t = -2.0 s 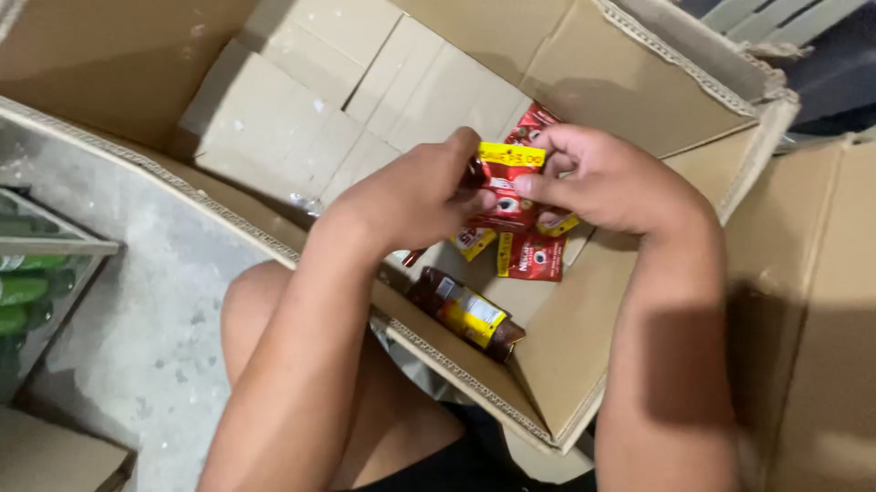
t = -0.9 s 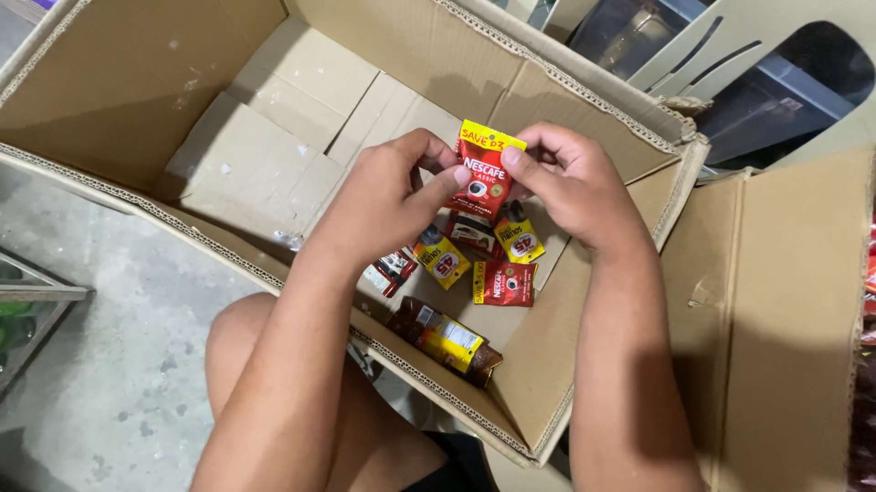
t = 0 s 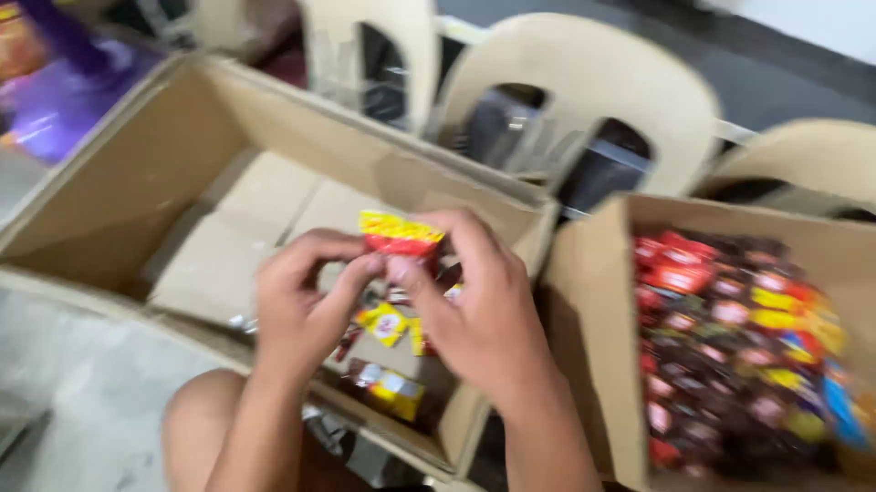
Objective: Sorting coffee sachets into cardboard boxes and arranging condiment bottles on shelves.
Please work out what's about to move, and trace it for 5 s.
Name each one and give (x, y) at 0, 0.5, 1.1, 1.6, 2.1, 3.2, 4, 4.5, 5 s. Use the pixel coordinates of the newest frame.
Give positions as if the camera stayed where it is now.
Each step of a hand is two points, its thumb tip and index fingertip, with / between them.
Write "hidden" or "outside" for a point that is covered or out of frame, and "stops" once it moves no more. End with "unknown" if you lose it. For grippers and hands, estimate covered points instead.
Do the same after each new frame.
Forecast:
red Nescafe sachet bunch: (401, 243) outside (801, 430) (788, 430) (776, 429) hidden hidden hidden hidden
left hand: (376, 260)/(366, 252) (833, 355)/(845, 340) (807, 372)/(808, 359) (831, 398)/(833, 397) (815, 346)/(821, 342) (377, 241)/(376, 225) (293, 284)/(291, 261) (339, 323)/(344, 314) (350, 357)/(362, 343)
right hand: (398, 260)/(418, 226) outside (841, 461)/(826, 454) (830, 453)/(843, 458) (851, 470)/(793, 440) (573, 394)/(561, 377) (417, 318)/(410, 305) (407, 328)/(414, 322) (396, 329)/(403, 328)

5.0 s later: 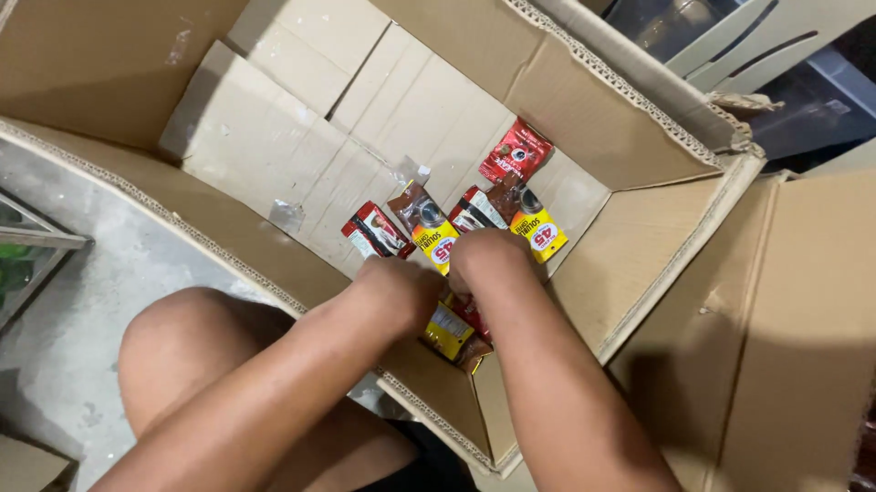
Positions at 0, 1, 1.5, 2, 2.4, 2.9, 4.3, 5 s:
red Nescafe sachet: (516, 153) (516, 153) (516, 153) (516, 153) (516, 153) (516, 153) (517, 146) (516, 112)
red Nescafe sachet: (376, 232) (376, 232) (376, 232) (376, 232) (376, 232) (376, 232) (422, 210) (437, 198)
yellow and brown coffee sachet: (449, 331) (465, 342) (420, 321) (404, 201) (439, 138) (337, 120) stops
yellow and brown coffee sachet: hidden hidden (478, 275) (447, 192) (469, 136) (410, 209) stops
left hand: (420, 311)/(435, 293) (431, 310)/(435, 300) (405, 263)/(408, 261) (396, 142)/(407, 131) (462, 172)/(448, 103) (375, 216)/(368, 197) (402, 202)/(422, 198) (405, 181)/(433, 173)
right hand: (480, 288)/(487, 288) (456, 304)/(461, 296) (460, 226)/(478, 231) (469, 148)/(473, 160) (481, 118)/(477, 129) (451, 202)/(451, 203) (507, 173)/(522, 130) (519, 122)/(529, 106)

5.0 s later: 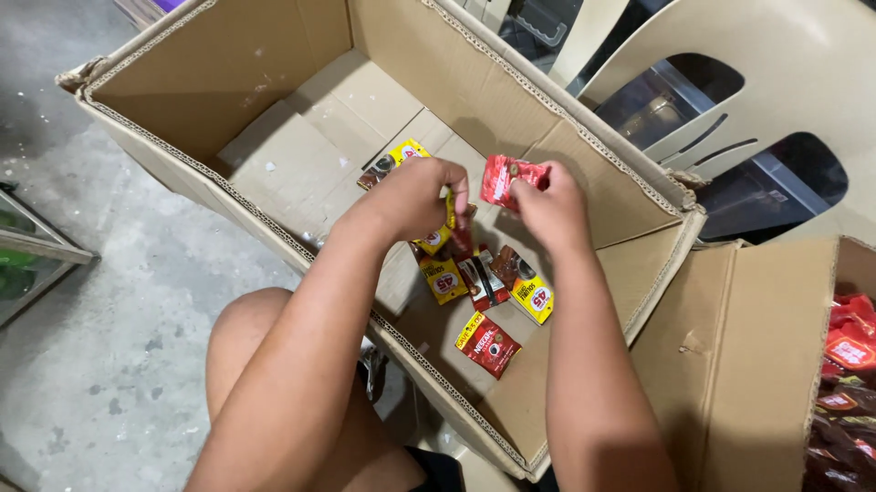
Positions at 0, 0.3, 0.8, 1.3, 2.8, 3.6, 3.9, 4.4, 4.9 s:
red Nescafe sachet: (512, 182) (504, 176) (523, 156) (521, 157) hidden hidden hidden hidden hidden
red Nescafe sachet: (458, 225) (476, 216) (478, 160) (472, 160) (454, 158) (447, 163) (458, 165) (451, 143) hidden
red Nescafe sachet: (482, 279) (482, 279) (482, 279) (482, 279) (482, 279) (511, 187) (512, 168) (478, 159) (494, 203)
left hand: (434, 213)/(456, 208) (438, 202)/(470, 197) (488, 184)/(464, 150) (479, 167)/(476, 148) (457, 161)/(428, 136) (447, 159)/(420, 150) (448, 160)/(433, 142) (486, 153)/(453, 143) (493, 199)/(472, 181)
right hand: (516, 185)/(524, 176) (507, 185)/(506, 156) (499, 174)/(518, 149) (509, 174)/(523, 140) (499, 267)/(489, 236) (527, 200)/(523, 184) (511, 188)/(521, 173) (489, 176)/(512, 146) (510, 258)/(509, 247)

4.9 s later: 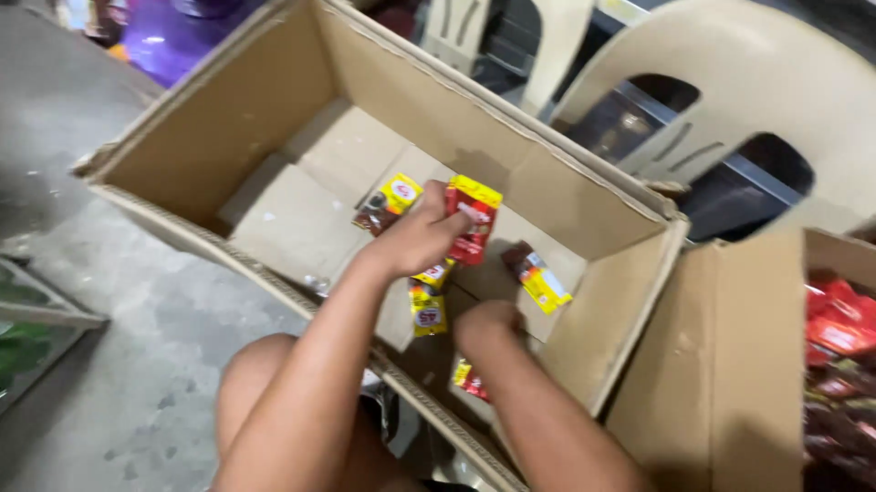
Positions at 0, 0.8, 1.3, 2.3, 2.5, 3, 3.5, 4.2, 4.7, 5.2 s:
red Nescafe sachet: (472, 380) (485, 229) (475, 200) (487, 205) (515, 190) hidden outside outside outside outside
red Nescafe sachet: (469, 220) (454, 209) hidden hidden hidden hidden hidden hidden hidden hidden
left hand: (471, 215)/(451, 199) (453, 201)/(442, 170) (464, 185)/(451, 165) (463, 166)/(457, 164) (419, 145)/(450, 150) outside outside outside outside outside
right hand: (499, 268)/(497, 257) (491, 232)/(489, 215) (484, 173)/(491, 172) (496, 173)/(479, 170) (491, 175)/(488, 159) outside outside outside outside outside

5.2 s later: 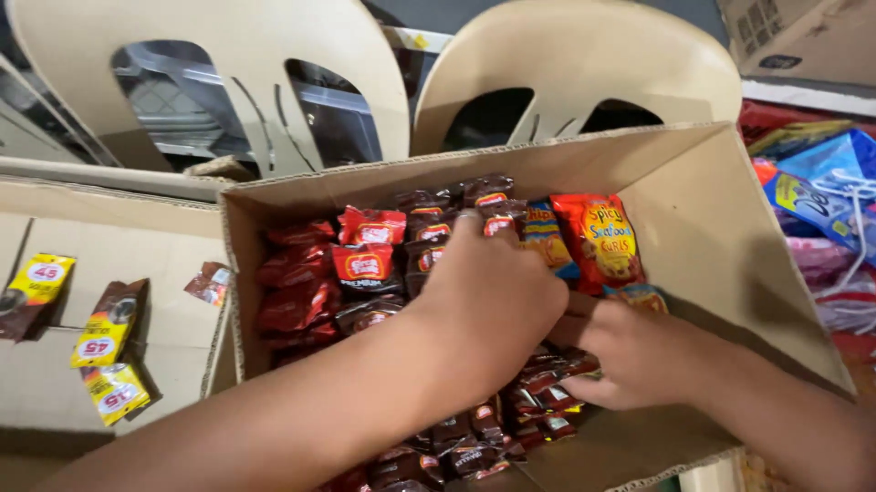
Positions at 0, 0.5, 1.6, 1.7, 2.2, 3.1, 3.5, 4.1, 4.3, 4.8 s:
red Nescafe sachet: (545, 366) (535, 369) (531, 359) (528, 360) (534, 361) (535, 364) (533, 357) (539, 365) stops
left hand: (512, 322)/(515, 312) (504, 302)/(509, 286) (509, 343)/(514, 302) (522, 351)/(531, 312) (528, 314)/(529, 300) (519, 354)/(520, 268) (509, 355)/(520, 267) (521, 354)/(545, 240) (530, 362)/(542, 243) (522, 375)/(540, 233)
right hand: (564, 388)/(535, 337) (559, 387)/(525, 350) (554, 352)/(565, 355) (556, 353)/(568, 353) (597, 363)/(574, 354) (551, 332)/(571, 339) (575, 376)/(559, 342) (594, 435)/(564, 327) (587, 436)/(562, 339) (607, 446)/(549, 311)

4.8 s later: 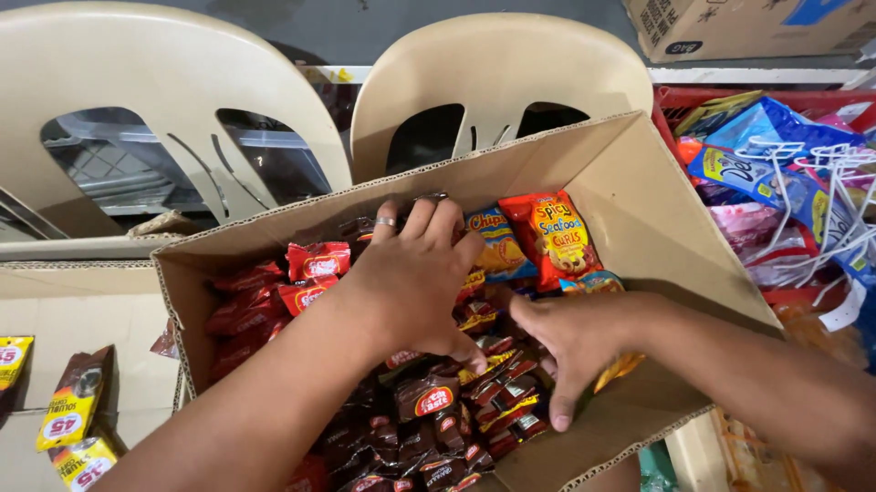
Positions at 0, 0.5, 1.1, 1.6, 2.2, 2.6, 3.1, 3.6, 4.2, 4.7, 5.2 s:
yellow and brown coffee sachet: (11, 372) (11, 372) (11, 372) (50, 356) (92, 339) (89, 330) (106, 182) (519, 144) (476, 134) (480, 143) (487, 140)
yellow and brown coffee sachet: (75, 398) (75, 398) (75, 398) (75, 398) (88, 415) (60, 448) outside (580, 165) hidden hidden hidden
left hand: (469, 377)/(469, 241) (475, 376)/(469, 244) (348, 364)/(355, 273) outside outside outside outside (495, 186)/(509, 115) (472, 134)/(460, 110) (469, 134)/(459, 128) (471, 140)/(459, 126)
right hand: (562, 430)/(499, 312) (556, 406)/(531, 324) (521, 328)/(527, 273) outside (69, 449)/(16, 432) (17, 455)/(16, 436) unknown

